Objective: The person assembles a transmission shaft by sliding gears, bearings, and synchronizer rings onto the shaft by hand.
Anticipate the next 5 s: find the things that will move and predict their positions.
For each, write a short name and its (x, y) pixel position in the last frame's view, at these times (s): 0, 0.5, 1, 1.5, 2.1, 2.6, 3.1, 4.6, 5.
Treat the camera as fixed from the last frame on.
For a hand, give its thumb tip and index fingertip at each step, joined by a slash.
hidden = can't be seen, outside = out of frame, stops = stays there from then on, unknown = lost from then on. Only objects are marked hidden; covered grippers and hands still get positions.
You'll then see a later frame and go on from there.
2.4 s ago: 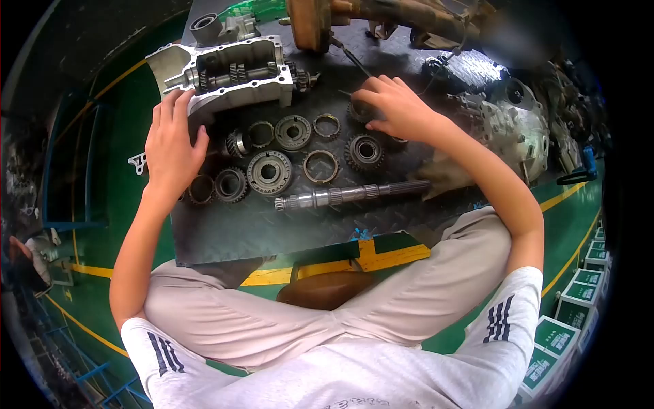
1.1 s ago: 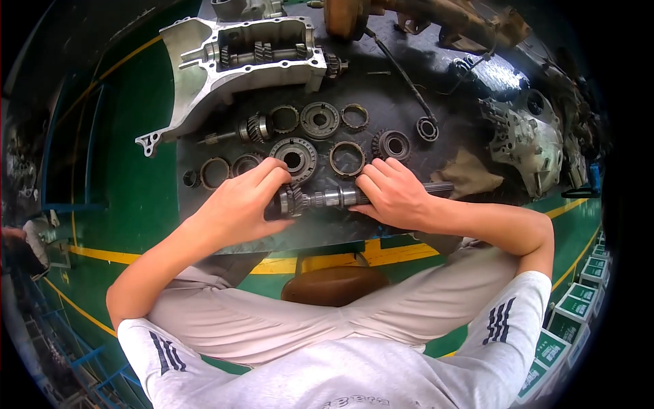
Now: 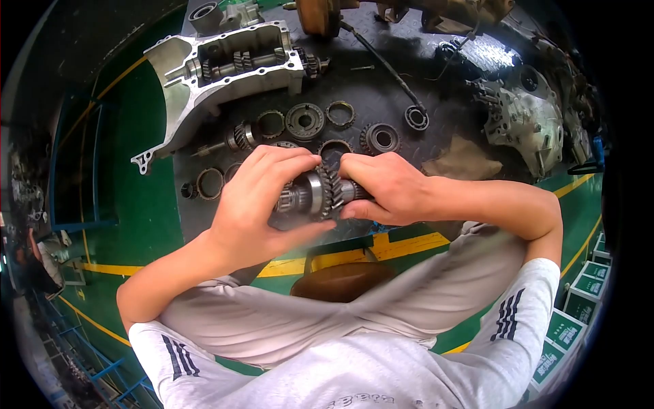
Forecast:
long splined steel main shaft: (349, 190) (323, 205) (457, 148) (424, 198) (335, 212) (372, 137) (403, 84) (350, 175) (336, 204)
steel helical gear with cone: (324, 192) (348, 200) (450, 148) (433, 180) (364, 205) (391, 143) (424, 94) (404, 176) (378, 200)
brass synchronizer ring: (339, 113) (339, 113) (339, 113) (339, 113) (339, 113) (339, 113) (346, 115) (386, 178) (360, 205)
left hand: (317, 221)/(320, 159) (330, 232)/(327, 159) (284, 181)/(282, 117) (296, 186)/(303, 126) (337, 226)/(367, 168) (285, 188)/(294, 145) (343, 129)/(350, 93) (370, 200)/(407, 139) (345, 233)/(371, 168)
right hand: (342, 215)/(349, 180) (353, 243)/(329, 171) (425, 220)/(397, 140) (431, 243)/(394, 155) (366, 254)/(348, 183) (393, 163)/(376, 144) (419, 100)/(412, 109) (396, 219)/(378, 161) (366, 238)/(366, 201)

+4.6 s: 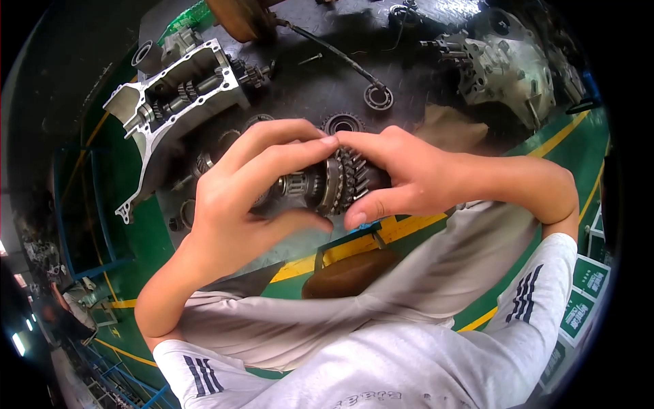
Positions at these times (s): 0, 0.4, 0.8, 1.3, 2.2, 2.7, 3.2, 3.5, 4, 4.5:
long splined steel main shaft: (302, 185) (287, 221) (289, 227) (292, 224) (293, 228) (291, 225) (292, 226) (291, 228) stops
steel helical gear with cone: (352, 178) (326, 212) (327, 221) (331, 216) stops
brass synchronizer ring: (332, 185) (306, 221) (308, 228) (313, 224) stops
left hand: (314, 215)/(330, 145) (301, 250)/(299, 186) (304, 261)/(297, 190) (309, 248)/(313, 189) (306, 245)/(317, 194) (308, 242)/(316, 191) (308, 241)/(314, 190) (310, 246)/(315, 193) (311, 245)/(318, 195) (314, 254)/(310, 193)
right hand: (347, 230)/(323, 167) (312, 258)/(320, 212) (313, 264)/(321, 215) (320, 252)/(329, 212) (316, 252)/(334, 212) (319, 251)/(334, 212) (323, 251)/(342, 213) (321, 253)/(341, 212) unknown

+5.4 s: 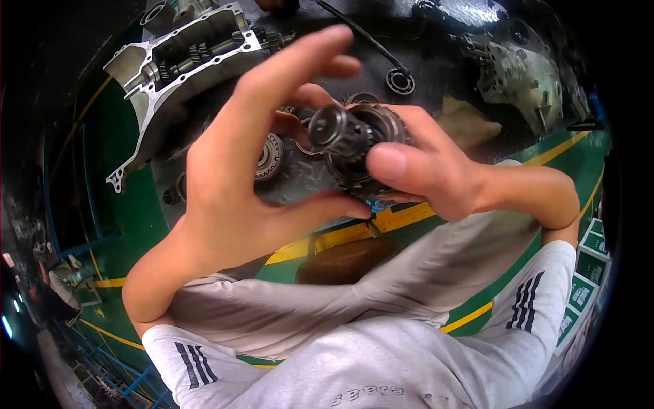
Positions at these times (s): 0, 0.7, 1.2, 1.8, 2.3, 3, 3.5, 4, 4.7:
long splined steel main shaft: (342, 135) (405, 68) (377, 60) (343, 141) (337, 149) (329, 162) (344, 189) (341, 152) (474, 80)
steel helical gear with cone: (377, 164) (418, 127) (396, 114) (388, 153) (378, 159) hidden hidden hidden hidden
brass synchronizer ring: (368, 146) (412, 97) (391, 88) (365, 148) (358, 158) hidden hidden hidden hidden
steel synchronizer hub with sleeve: hidden (280, 100) (276, 67) (308, 102) (313, 138) (380, 159) (385, 180) (372, 155) (469, 101)
left hand: (361, 222)/(325, 31) (286, 126)/(274, 102) (280, 100)/(267, 80) (305, 216)/(257, 120) (267, 225)/(259, 163) (340, 237)/(372, 109) (356, 248)/(397, 131) (362, 248)/(353, 44) (250, 112)/(242, 101)
right hand: (366, 161)/(351, 174) (437, 82)/(377, 116) (399, 75)/(366, 112) (351, 223)/(322, 151) (345, 222)/(324, 151) (367, 235)/(329, 154) (379, 248)/(333, 169) (371, 232)/(332, 163) (410, 141)/(408, 100)

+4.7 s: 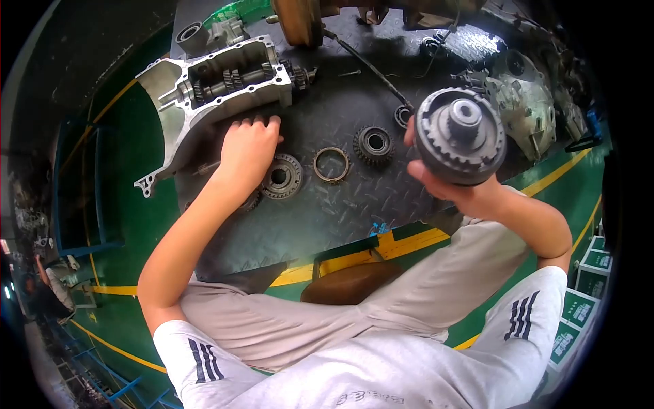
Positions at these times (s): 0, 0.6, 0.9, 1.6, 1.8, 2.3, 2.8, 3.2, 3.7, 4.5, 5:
long splined steel main shaft: (464, 119) (440, 151) (399, 184) (389, 173) (392, 173) (392, 171) (393, 171) (396, 170) (425, 151) (453, 146) (445, 139)
steel synchronizer hub with sleeve: (459, 136) (440, 162) (425, 191) (412, 178) (412, 177) (415, 179) (415, 178) (416, 176) (430, 167) (452, 163) (445, 159)
brass synchronizer ring: (259, 131) (368, 121) (430, 179) (417, 171) (415, 170) (417, 171) (416, 169) (416, 166) (427, 157) (451, 153) (445, 148)
short input shaft with gear and bearing: hidden hidden hidden hidden hidden hidden hidden hidden hidden (241, 152) (269, 145)
left hand: (274, 138)/(268, 127) (376, 169)/(347, 60) (421, 253)/(434, 126) (402, 233)/(414, 138) (401, 231)/(414, 136) (406, 233)/(412, 135) (404, 236)/(414, 136) (396, 226)/(413, 132) (253, 147)/(260, 124) (239, 169)/(236, 136) (271, 172)/(270, 124)
right hand: (413, 169)/(412, 136) (409, 210)/(398, 161) (388, 225)/(381, 172) (382, 216)/(372, 152) (384, 218)/(372, 152) (386, 217)/(374, 153) (385, 216)/(374, 150) (384, 215)/(373, 152) (397, 205)/(392, 165) (411, 202)/(407, 157) (402, 198)/(399, 151)

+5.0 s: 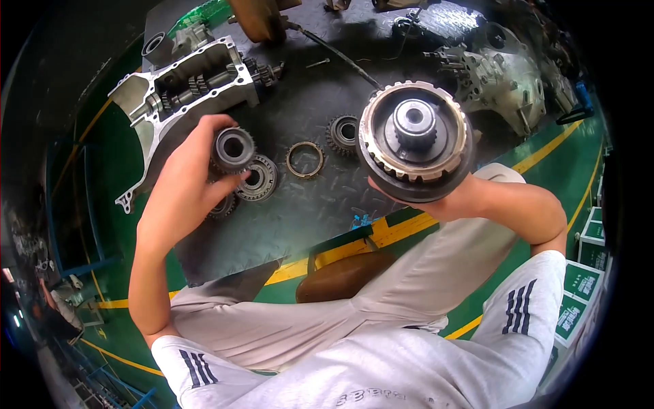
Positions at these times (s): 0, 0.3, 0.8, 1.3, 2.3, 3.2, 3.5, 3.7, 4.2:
long splined steel main shaft: (414, 123) (390, 133) (331, 209) (347, 210) (371, 211) (364, 196) hidden hidden hidden
steel helical gear with cone: hidden hidden hidden hidden (359, 215) (354, 198) (350, 204) stops
brass synchronizer ring: hidden hidden hidden hidden (348, 217) (347, 199) hidden hidden hidden
steel synchronizer hub with sleeve: (416, 144) (397, 150) (355, 209) (341, 227) (334, 218) (337, 200) (334, 207) stops
brass synchronizer ring: (414, 132) (392, 140) (339, 206) (321, 227) (318, 220) (327, 201) (322, 208) stops
short input shaft with gear and bearing: (231, 150) (215, 170) (218, 207) (225, 241) (261, 228) (279, 207) (280, 215) stops
left hand: (237, 177)/(229, 128) (270, 230)/(220, 110) (251, 245)/(256, 164) (250, 274)/(254, 198) (291, 245)/(295, 193) (97, 289)/(126, 226) (109, 274)/(135, 218) (113, 267)/(138, 213) (127, 260)/(144, 209)
right hand: (371, 192)/(361, 141) (365, 202)/(354, 158) (325, 240)/(300, 179) (327, 244)/(298, 196) (367, 228)/(347, 213) (354, 211)/(331, 189) stops

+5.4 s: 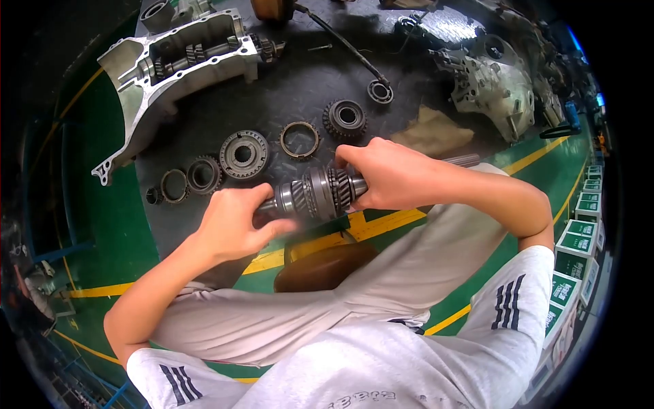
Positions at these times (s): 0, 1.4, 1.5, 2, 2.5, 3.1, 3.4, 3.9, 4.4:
long splined steel main shaft: (383, 180) (373, 166) (371, 167) (377, 161) (364, 177) (358, 175) (359, 175) (395, 144) (321, 71)
steel helical gear with cone: (344, 188) (330, 178) (330, 178) (335, 174) (316, 192) (314, 190) (315, 189) (327, 173) (307, 162)
brass synchronizer ring: (333, 191) (322, 180) (321, 180) (324, 177) (307, 194) (305, 192) (306, 192) (314, 179) hidden
steel synchronizer hub with sleeve: (322, 194) (310, 182) (309, 183) (311, 179) (294, 197) (292, 195) (294, 195) (301, 184) (305, 175)
brass synchronizer ring: (310, 196) (299, 185) (298, 187) (298, 182) (282, 200) (282, 198) (282, 198) (289, 190) hidden
short input shaft with gear and bearing: (272, 204) (265, 194) (264, 195) (261, 192) (250, 210) (249, 208) (249, 208) (264, 199) (292, 210)
left hand: (290, 228)/(265, 209) (276, 213)/(255, 197) (273, 212)/(255, 197) (272, 207)/(254, 187) (265, 232)/(242, 212) (261, 229)/(241, 212) (261, 229)/(240, 212) (291, 222)/(272, 202) (327, 203)/(320, 163)
right hand: (356, 207)/(344, 167) (444, 155)/(437, 134) (443, 153)/(436, 135) (456, 122)/(449, 134) (439, 159)/(433, 137) (431, 144)/(429, 141) (432, 151)/(430, 137) (519, 97)/(500, 87) unknown

